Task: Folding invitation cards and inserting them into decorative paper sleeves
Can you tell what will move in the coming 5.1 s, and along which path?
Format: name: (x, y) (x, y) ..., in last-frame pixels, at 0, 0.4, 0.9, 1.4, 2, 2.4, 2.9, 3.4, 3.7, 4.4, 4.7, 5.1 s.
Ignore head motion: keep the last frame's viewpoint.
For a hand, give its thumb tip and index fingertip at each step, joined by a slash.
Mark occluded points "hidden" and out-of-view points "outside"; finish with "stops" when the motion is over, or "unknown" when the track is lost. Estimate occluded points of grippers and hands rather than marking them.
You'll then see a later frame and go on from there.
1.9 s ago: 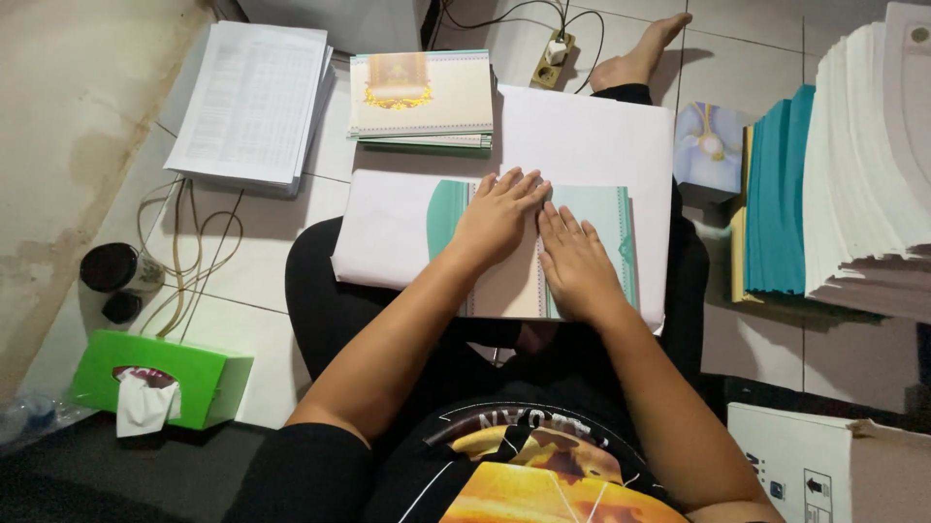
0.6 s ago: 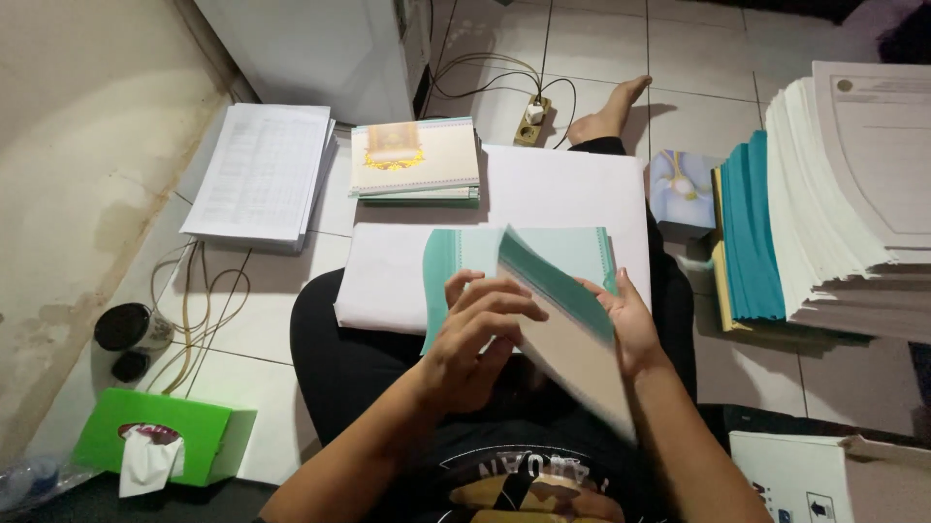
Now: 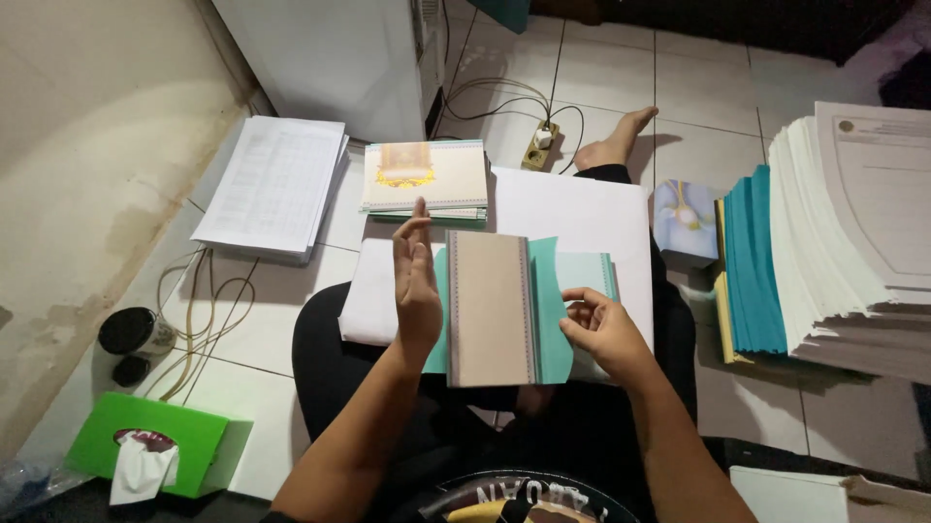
teal and cream invitation card: (498, 308) (503, 312) (512, 313) (503, 312) (511, 310) (502, 313) (500, 312) (502, 314) (503, 315) (456, 190) (432, 179) (429, 177)
teal and cream invitation card: (577, 285) (577, 285) (577, 285) (577, 285) (577, 285) (577, 285) (577, 285) (577, 285) (577, 285) (577, 285) (577, 285) (530, 285)
left hand: (421, 249)/(430, 224) (523, 299)/(521, 262) (520, 310)/(521, 274) (497, 310)/(511, 271) (506, 315)/(528, 306) (516, 308)/(522, 263) (518, 296)/(511, 261) (518, 297)/(511, 262) (543, 387)/(521, 310) (395, 203)/(394, 188) (393, 181)/(362, 165) (549, 321)/(549, 287)
right hand: (563, 326)/(558, 299) (538, 318)/(529, 330) (544, 294)/(526, 256) (530, 357)/(540, 323) (571, 318)/(561, 297) (531, 337)/(537, 299) (544, 357)/(535, 318) (538, 334)/(533, 297) (543, 326)/(534, 289) (542, 296)/(547, 266) (539, 299)/(542, 269) (559, 289)/(557, 273)

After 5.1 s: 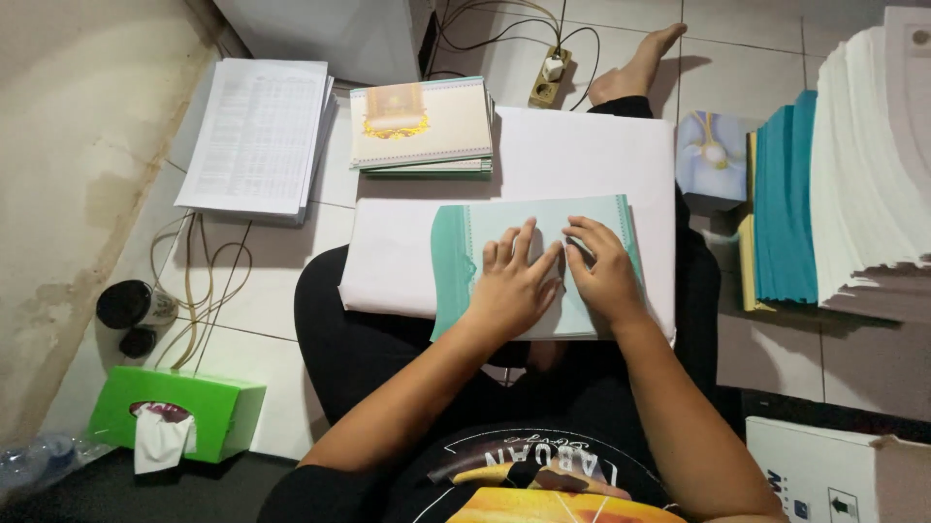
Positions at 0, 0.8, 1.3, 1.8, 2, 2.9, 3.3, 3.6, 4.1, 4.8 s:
teal and cream invitation card: (535, 267) (531, 285) (509, 285) (498, 278) (499, 279) (524, 309) (483, 319) (461, 340) (478, 323) (495, 309)
left hand: (556, 283)/(556, 246) (522, 261)/(529, 241) (524, 266)/(531, 231) (523, 267)/(524, 225) (524, 267)/(526, 226) (521, 335)/(556, 262) (520, 334)/(532, 260) (518, 328)/(517, 261) (508, 309)/(506, 258) (520, 257)/(514, 216)
right hand: (567, 247)/(564, 229) (545, 306)/(536, 261) (528, 312)/(536, 264) (531, 280)/(537, 236) (544, 298)/(539, 258) (635, 267)/(621, 243) (634, 271)/(616, 259) (629, 267)/(611, 257) (622, 268)/(603, 264) (551, 304)/(547, 266)

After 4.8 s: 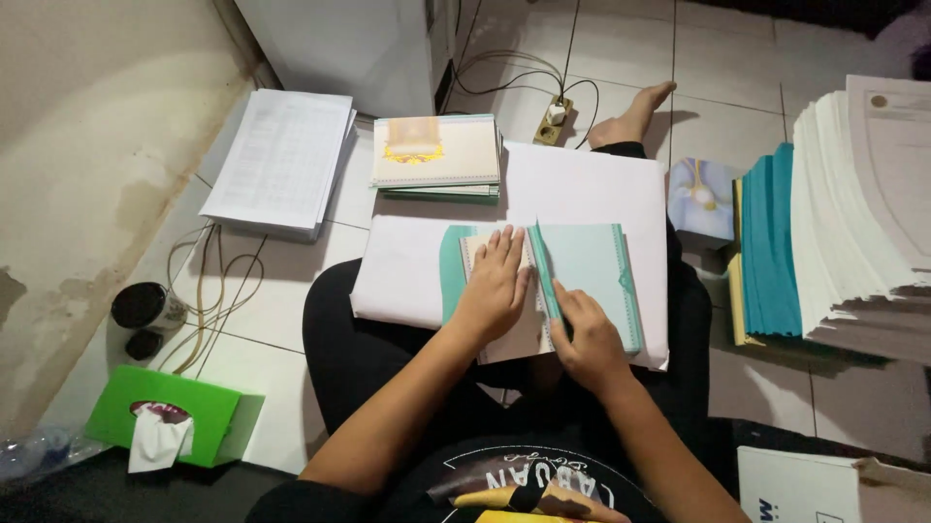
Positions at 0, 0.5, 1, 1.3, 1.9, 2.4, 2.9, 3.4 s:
left hand: (527, 271)/(523, 233) (529, 280)/(526, 241) (529, 282)/(519, 241) (524, 284)/(519, 241) (516, 288)/(536, 260) (526, 288)/(551, 273) (525, 286)/(541, 257) (527, 278)/(514, 240)
right hand: (553, 316)/(551, 281) (548, 262)/(524, 229) (560, 308)/(533, 269) (553, 291)/(530, 251) (578, 314)/(575, 258) (574, 298)/(562, 270) (541, 322)/(533, 322) (530, 275)/(528, 237)

